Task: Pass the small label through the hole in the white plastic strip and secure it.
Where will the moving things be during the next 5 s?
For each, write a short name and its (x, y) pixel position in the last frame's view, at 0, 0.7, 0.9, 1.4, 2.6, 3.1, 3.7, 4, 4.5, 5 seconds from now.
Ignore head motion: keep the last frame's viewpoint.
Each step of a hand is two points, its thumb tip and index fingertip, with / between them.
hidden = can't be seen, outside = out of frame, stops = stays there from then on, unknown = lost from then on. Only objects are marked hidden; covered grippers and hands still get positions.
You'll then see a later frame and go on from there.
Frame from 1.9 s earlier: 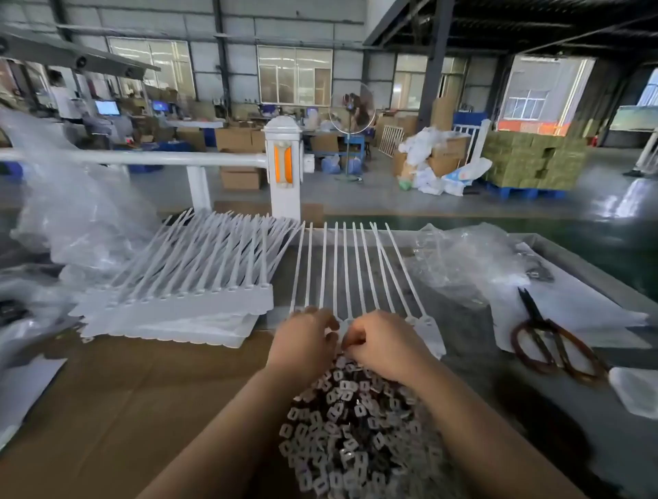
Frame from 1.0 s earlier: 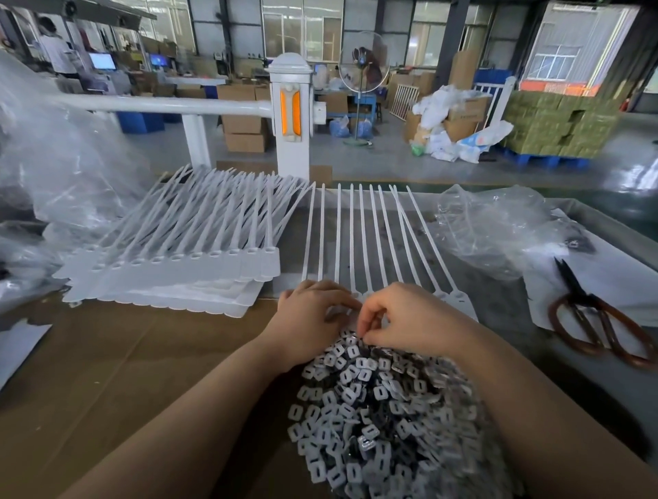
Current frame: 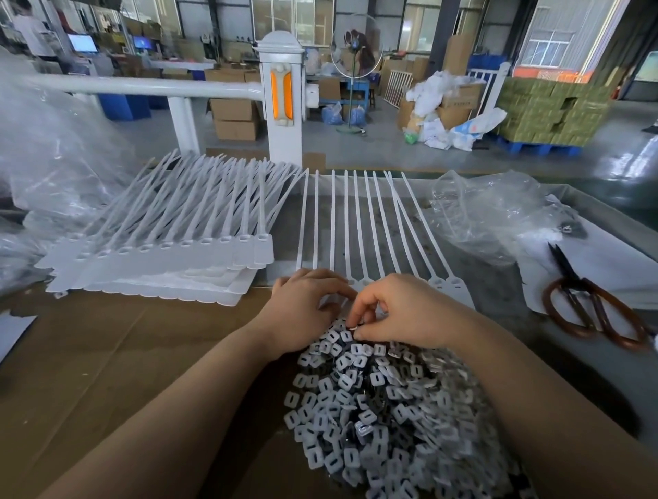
small white slotted label: hidden hidden hidden (350, 311) (352, 283) hidden hidden hidden hidden hidden
left hand: (338, 300)/(359, 292) (344, 300)/(357, 298) (343, 299)/(356, 297) (343, 299)/(354, 298) (348, 277)/(348, 282) (308, 265)/(310, 270) (288, 254)/(291, 258) (290, 263)/(290, 269) (291, 268)/(287, 272) (296, 269)/(290, 269)
right hand: (350, 335)/(344, 328) (351, 321)/(343, 320) (355, 329)/(351, 324) (346, 313)/(346, 313) (352, 277)/(354, 264) (355, 302)/(336, 295) (347, 306)/(336, 297) (346, 311)/(338, 278) stops

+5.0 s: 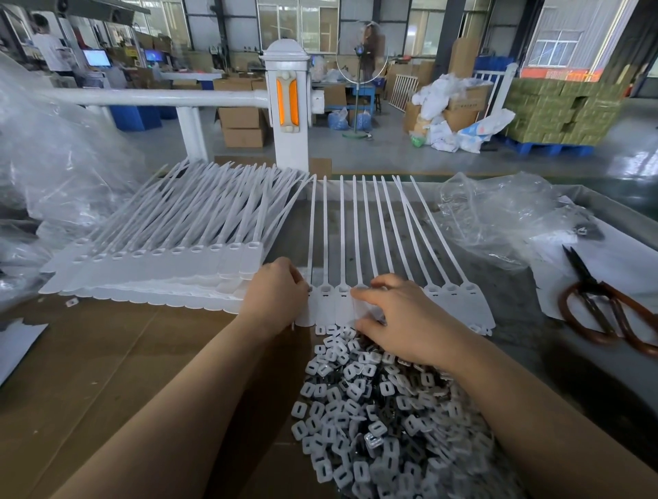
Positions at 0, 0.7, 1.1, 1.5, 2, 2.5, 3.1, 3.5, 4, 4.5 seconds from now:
small white slotted label: hidden hidden (360, 332) (353, 312) (352, 295) (309, 278) (309, 287) stops
left hand: (303, 277)/(297, 277) (324, 282)/(328, 282) (356, 336)/(362, 328) (351, 314)/(354, 315) (347, 291)/(348, 298) (309, 266)/(311, 274) (304, 276)/(305, 284) (301, 277)/(302, 285) (304, 282)/(301, 277) (300, 275)/(302, 275)
right hand: (349, 319)/(348, 283) (358, 311)/(348, 282) (360, 314)/(347, 287) (364, 305)/(347, 289) (351, 290)/(351, 291) (357, 303)/(347, 302) (351, 309)/(348, 307) stops

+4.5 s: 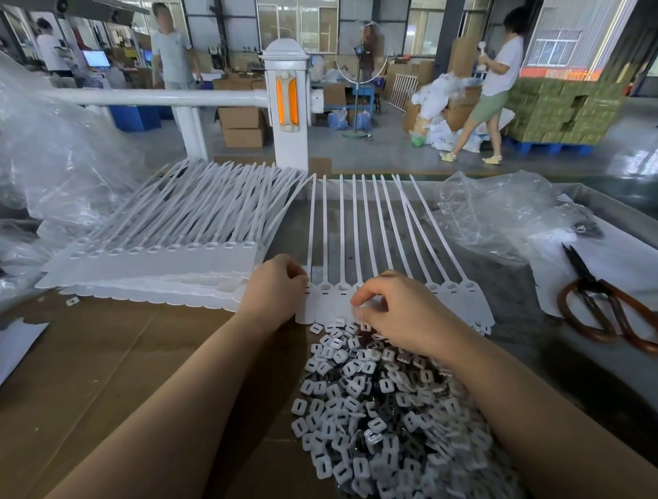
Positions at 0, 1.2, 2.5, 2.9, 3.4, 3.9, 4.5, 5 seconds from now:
small white slotted label: hidden (339, 272) (322, 273) (324, 284) stops
left hand: (300, 271)/(303, 272) (335, 271)/(338, 272) (317, 263)/(319, 271) (319, 271)/(320, 278) (326, 278)/(323, 286) (317, 276)/(323, 279) (321, 285)/(327, 282) (323, 284)/(330, 282)
right hand: (354, 307)/(347, 304) (350, 330)/(352, 328) (364, 309)/(345, 296) (363, 311)/(344, 296) stops

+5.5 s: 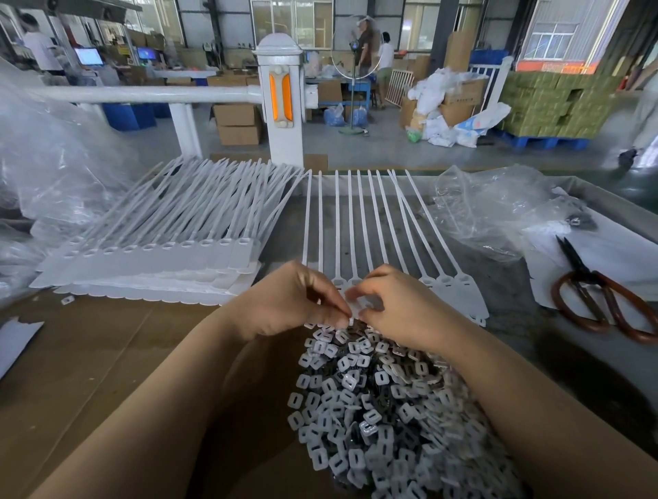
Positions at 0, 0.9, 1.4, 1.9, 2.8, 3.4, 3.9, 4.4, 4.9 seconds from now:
small white slotted label: (351, 320) (345, 285) (322, 279) (323, 282) (322, 285) (320, 286) (319, 287) hidden hidden
small white slotted label: hidden hidden hidden hidden hidden hidden hidden (348, 331) (348, 318)
left hand: (346, 327)/(354, 314) (340, 281)/(340, 286) (317, 266)/(320, 271) (319, 271)/(320, 275) (317, 273)/(323, 273) (313, 276)/(327, 278) (303, 270)/(318, 267) (331, 275)/(340, 273) (343, 279)/(352, 277)
right hand: (354, 310)/(339, 294) (351, 286)/(346, 286) (352, 308)/(340, 293) (352, 308)/(340, 294) (352, 311)/(340, 293) (350, 309)/(340, 292) (353, 306)/(338, 293) (346, 333)/(345, 328) (344, 310)/(346, 310)

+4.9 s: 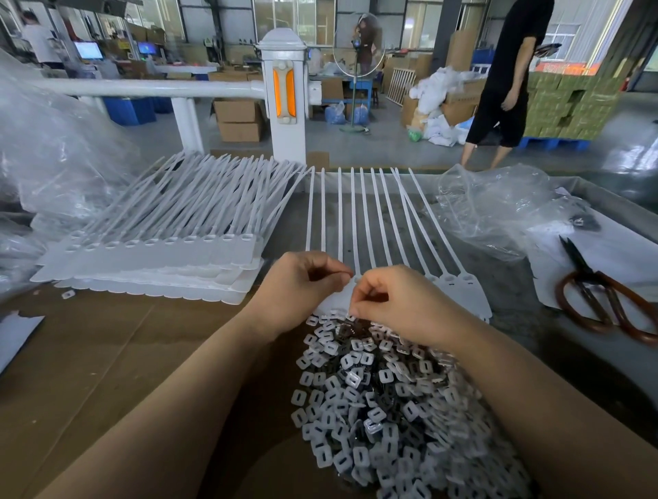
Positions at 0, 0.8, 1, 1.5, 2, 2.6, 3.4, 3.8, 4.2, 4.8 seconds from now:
small white slotted label: (352, 316) (358, 276) (355, 278) (361, 279) (362, 279) (343, 280) stops
left hand: (347, 277)/(355, 275) (361, 289)/(367, 275) (355, 285)/(356, 279) (362, 287)/(363, 285) (360, 274)/(357, 277) (339, 276)/(337, 277) (340, 278)/(337, 279) (337, 278)/(333, 283) (339, 279)/(336, 279) (341, 279)/(348, 276)
right hand: (347, 308)/(349, 308) (354, 273)/(369, 269) (360, 263)/(363, 266) (364, 274)/(359, 273) (368, 272)/(363, 274) (362, 289)/(357, 290) (360, 291)/(356, 290) (359, 290)/(355, 288) (359, 290)/(355, 289) (356, 295)/(351, 294)

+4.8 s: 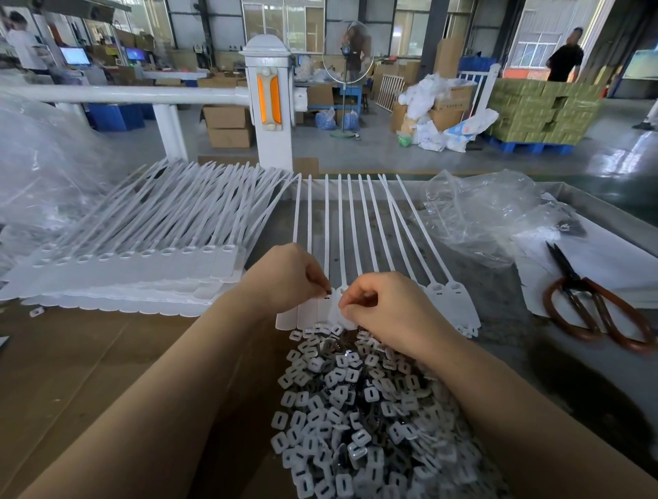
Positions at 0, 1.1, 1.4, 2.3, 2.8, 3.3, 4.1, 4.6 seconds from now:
small white slotted label: hidden (341, 283) (343, 284) (328, 289) (327, 292) hidden hidden hidden
small white slotted label: hidden hidden hidden hidden hidden hidden (340, 322) (350, 295)
left hand: (326, 289)/(333, 286) (344, 277)/(341, 285) (342, 279)/(341, 283) (328, 280)/(325, 282) (331, 287)/(323, 283) (314, 289)/(316, 280) (335, 283)/(340, 282) (346, 295)/(348, 294)
right hand: (341, 306)/(336, 306) (347, 277)/(342, 273) (348, 284)/(349, 277) (347, 314)/(341, 301) (346, 314)/(340, 301) (336, 325)/(331, 322) (340, 320)/(341, 318) (356, 291)/(352, 291)

